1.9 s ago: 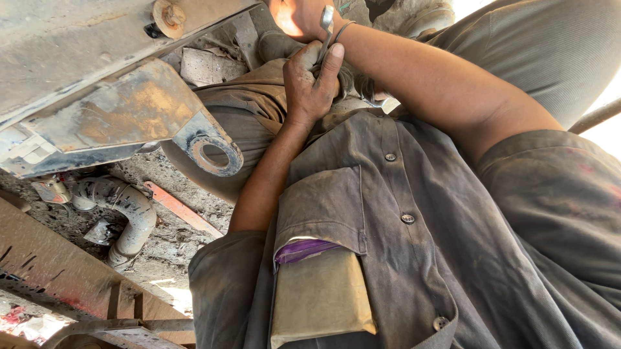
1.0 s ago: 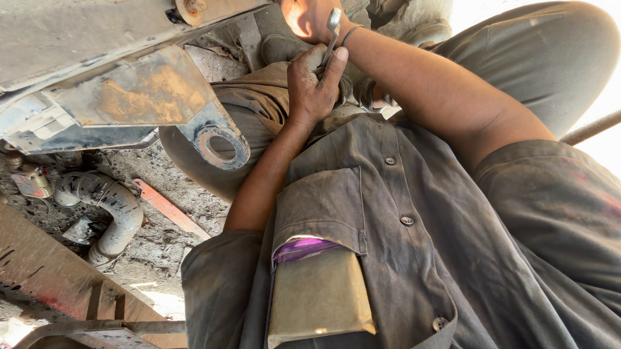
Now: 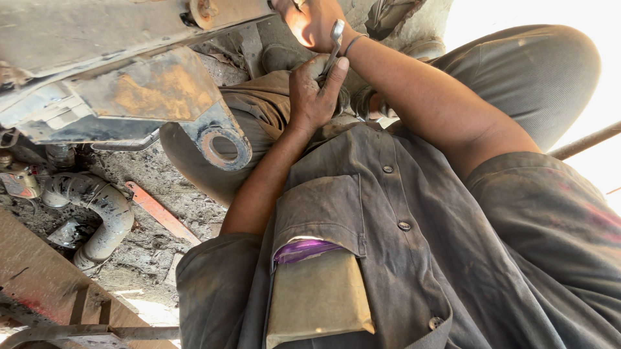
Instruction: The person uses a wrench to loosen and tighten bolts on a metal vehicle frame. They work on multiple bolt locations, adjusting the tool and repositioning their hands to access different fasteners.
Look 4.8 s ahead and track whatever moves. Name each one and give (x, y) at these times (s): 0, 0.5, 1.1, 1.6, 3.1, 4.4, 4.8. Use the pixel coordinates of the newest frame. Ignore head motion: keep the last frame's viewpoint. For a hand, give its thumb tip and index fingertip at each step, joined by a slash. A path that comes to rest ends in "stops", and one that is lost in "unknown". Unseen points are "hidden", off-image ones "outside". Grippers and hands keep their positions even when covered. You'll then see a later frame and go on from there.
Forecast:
silver ring wrench: (332, 59) (332, 59) (332, 60) (333, 62) (330, 88) (295, 83) (317, 61)
small rusty bolt: (273, 4) (277, 6) (278, 8) (279, 12) (290, 46) (283, 16) (283, 16)
left hand: (346, 60)/(343, 70) (344, 61)/(331, 83) (344, 62)/(330, 86) (344, 67)/(331, 88) (342, 91)/(338, 93) (289, 51)/(304, 70) (308, 30)/(330, 41)
right hand: (289, 13)/(290, 6) (287, 13)/(289, 5) (286, 9)/(288, 2) (287, 10)/(290, 2) (295, 45)/(294, 48) (328, 50)/(332, 48) (349, 65)/(354, 47)

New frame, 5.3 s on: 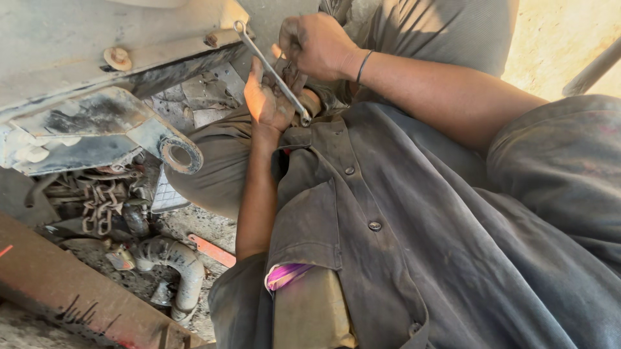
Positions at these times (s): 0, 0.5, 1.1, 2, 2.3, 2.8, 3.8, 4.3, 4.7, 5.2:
silver ring wrench: (274, 74) (286, 68) (281, 73) (280, 81) (280, 83) (281, 84) (281, 120) (285, 112) (288, 106) (286, 91)
left hand: (253, 57)/(277, 50) (255, 53)/(292, 43) (283, 65)/(288, 63) (270, 66)/(285, 67) (273, 68)/(291, 66) (277, 70)/(294, 69) (296, 55)/(307, 63) (300, 32)/(313, 43) (284, 80)/(295, 87) (294, 84)/(305, 87)
right hand: (291, 49)/(287, 45) (291, 73)/(280, 62) (288, 68)/(282, 47) outside unknown

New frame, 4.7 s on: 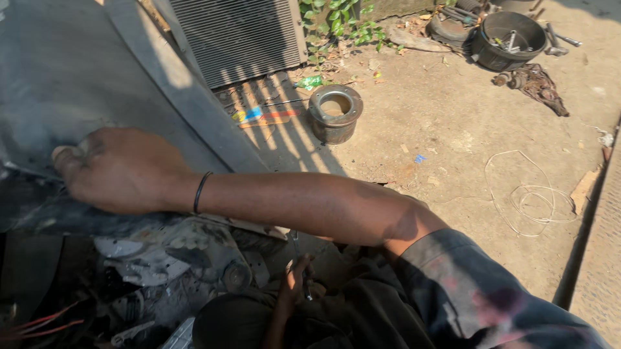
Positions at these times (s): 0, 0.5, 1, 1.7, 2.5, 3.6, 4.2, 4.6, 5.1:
silver ring wrench: (305, 276) (306, 264) (308, 265) (308, 266) (310, 266) (311, 262) (313, 261) (310, 257) (309, 267)
rusty bolt with large washer: (60, 155) (104, 145) hidden hidden hidden (110, 153) (101, 154) (88, 168) (93, 165)
left hand: (306, 256)/(311, 264) (313, 259)/(319, 264) (316, 259)/(319, 267) (318, 261)/(322, 266) (318, 261)/(322, 265) (319, 259)/(322, 265) (321, 259)/(322, 268) (317, 258)/(320, 267) (316, 262)/(320, 274)
right hand: (60, 158)/(104, 188) (80, 172)/(91, 171) (54, 182)/(59, 173) (47, 178)/(85, 167) (17, 172)/(55, 168) unknown

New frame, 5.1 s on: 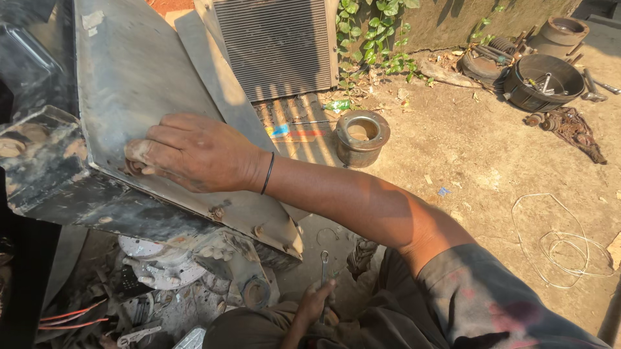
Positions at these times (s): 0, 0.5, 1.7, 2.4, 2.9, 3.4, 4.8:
silver ring wrench: (323, 283) (283, 278) (335, 262) (353, 251) (352, 261) (349, 264) (277, 314)
rusty bolt with large washer: (135, 164) hidden hidden (114, 180) stops
left hand: (331, 279)/(333, 291) (282, 267)/(300, 269) (305, 263)/(329, 260) (311, 271)/(306, 265) (148, 183)/(136, 170) unknown
right hand: (153, 174)/(143, 149) (303, 230)/(300, 221) (331, 279)/(334, 269) (347, 257)/(345, 257) (345, 265)/(343, 269) (344, 270)/(342, 273) (333, 263)/(331, 259)

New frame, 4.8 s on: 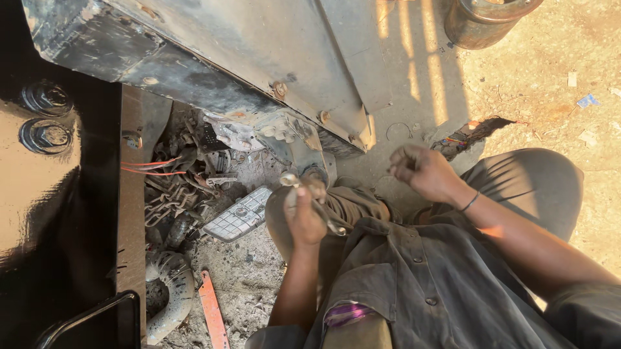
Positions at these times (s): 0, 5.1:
silver ring wrench: (316, 206) (295, 200)
left hand: (301, 191)/(314, 197) (277, 182)/(288, 190)

